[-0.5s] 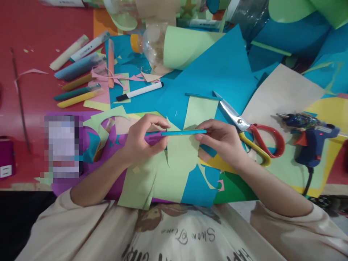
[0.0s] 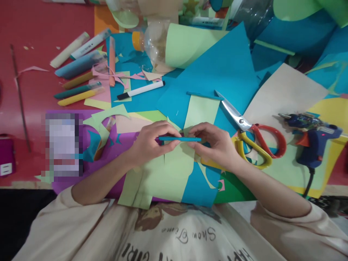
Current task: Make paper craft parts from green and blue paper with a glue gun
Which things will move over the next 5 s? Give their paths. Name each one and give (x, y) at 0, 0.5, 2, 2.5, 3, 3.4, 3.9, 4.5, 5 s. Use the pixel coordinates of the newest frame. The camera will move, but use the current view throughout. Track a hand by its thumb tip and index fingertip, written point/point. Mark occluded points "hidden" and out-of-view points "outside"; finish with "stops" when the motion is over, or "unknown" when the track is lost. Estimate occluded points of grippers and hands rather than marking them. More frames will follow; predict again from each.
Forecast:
rounded green paper piece with blue stick: (179, 155) (181, 158) (182, 156) (184, 156) (183, 156) (185, 159) (187, 158) (188, 154) (188, 155)
left hand: (179, 140)/(180, 140) (181, 142)/(182, 141) (181, 139)/(170, 137) (182, 140)/(169, 139) (181, 142)/(170, 136) (177, 143)/(178, 141) (175, 142)/(184, 141) (174, 142)/(189, 138) (172, 143)/(191, 140)
right hand: (187, 143)/(187, 138) (187, 141)/(186, 142) (190, 140)/(190, 140) (190, 139)/(190, 140) (190, 139)/(190, 140) (189, 140)/(189, 142) (187, 141)/(188, 139) (191, 136)/(193, 134) (189, 139)/(191, 136)

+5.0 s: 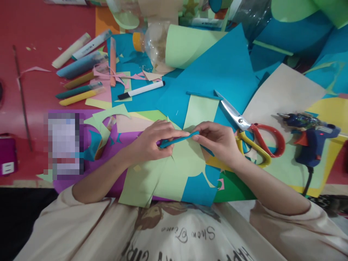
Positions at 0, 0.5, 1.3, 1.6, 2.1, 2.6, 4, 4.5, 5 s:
rounded green paper piece with blue stick: (188, 154) (184, 157) (162, 133) (159, 130) (158, 128) (153, 125) hidden hidden hidden
rounded green paper piece with blue stick: (201, 113) (201, 113) (201, 113) (201, 113) (194, 135) (181, 153) (137, 125) stops
large blue paper sheet: (213, 79) (213, 79) (213, 79) (213, 79) (213, 79) (213, 79) hidden (255, 80) (198, 136)
left hand: (172, 142)/(190, 139) (172, 143)/(186, 140) (152, 110)/(154, 111) (150, 106)/(152, 108) (148, 107)/(150, 108) (151, 107)/(149, 113) (151, 127)/(152, 105) (141, 117)/(147, 101) (161, 129)/(157, 100)
right hand: (189, 138)/(191, 136) (192, 141)/(194, 139) (207, 122)/(204, 125) (207, 117)/(201, 108) (208, 115)/(203, 114) (192, 128)/(185, 130) unknown

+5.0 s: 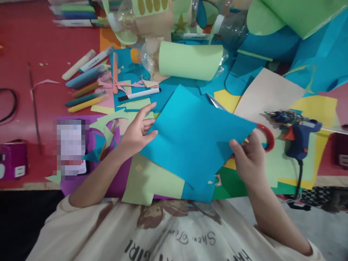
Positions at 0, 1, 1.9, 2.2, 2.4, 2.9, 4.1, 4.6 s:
large blue paper sheet: (193, 135) (179, 155) (180, 151) stops
left hand: (160, 130)/(156, 104) (170, 130)/(176, 124) (171, 123)/(176, 123) (169, 135)/(180, 128) (178, 156)/(187, 139) (183, 161)/(182, 133) (181, 158)/(181, 130) (182, 158)/(182, 130)
right hand: (231, 139)/(233, 135) (181, 149)/(181, 132) (195, 137)/(188, 114) (186, 151)/(185, 127) (184, 155)/(182, 131) (182, 155)/(181, 129) (180, 154)/(188, 127) (180, 154)/(183, 128)

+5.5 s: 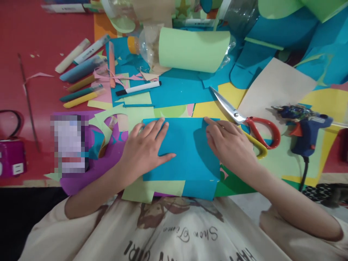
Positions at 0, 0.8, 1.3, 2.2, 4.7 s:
large blue paper sheet: (182, 149) (182, 149) (186, 149) (191, 79) (177, 53)
scissors with red and yellow handles: (239, 118) (239, 118) (239, 118) (241, 120) (210, 149)
left hand: (174, 151)/(168, 123) (164, 145)/(153, 124) (174, 141)/(176, 121) (142, 90)/(139, 96) (159, 107)/(152, 95)
right hand: (206, 134)/(203, 132) (215, 133)/(210, 120) (196, 129)/(196, 117) (259, 131)/(256, 126) (230, 174)/(208, 166)

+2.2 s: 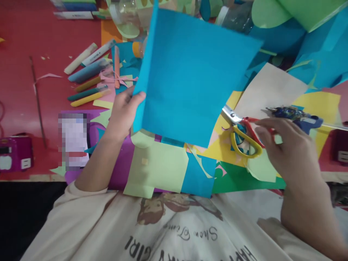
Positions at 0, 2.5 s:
large blue paper sheet: (190, 81) (178, 58)
scissors with red and yellow handles: (237, 120) (207, 146)
left hand: (145, 91)/(142, 96) (160, 106)/(154, 95)
right hand: (253, 130)/(251, 126) (225, 167)/(206, 162)

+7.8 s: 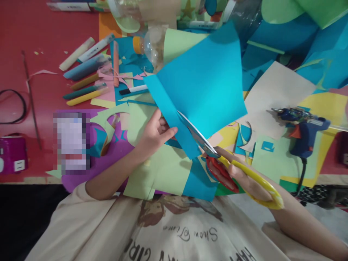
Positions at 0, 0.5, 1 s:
large blue paper sheet: (200, 91) (192, 84) (190, 80)

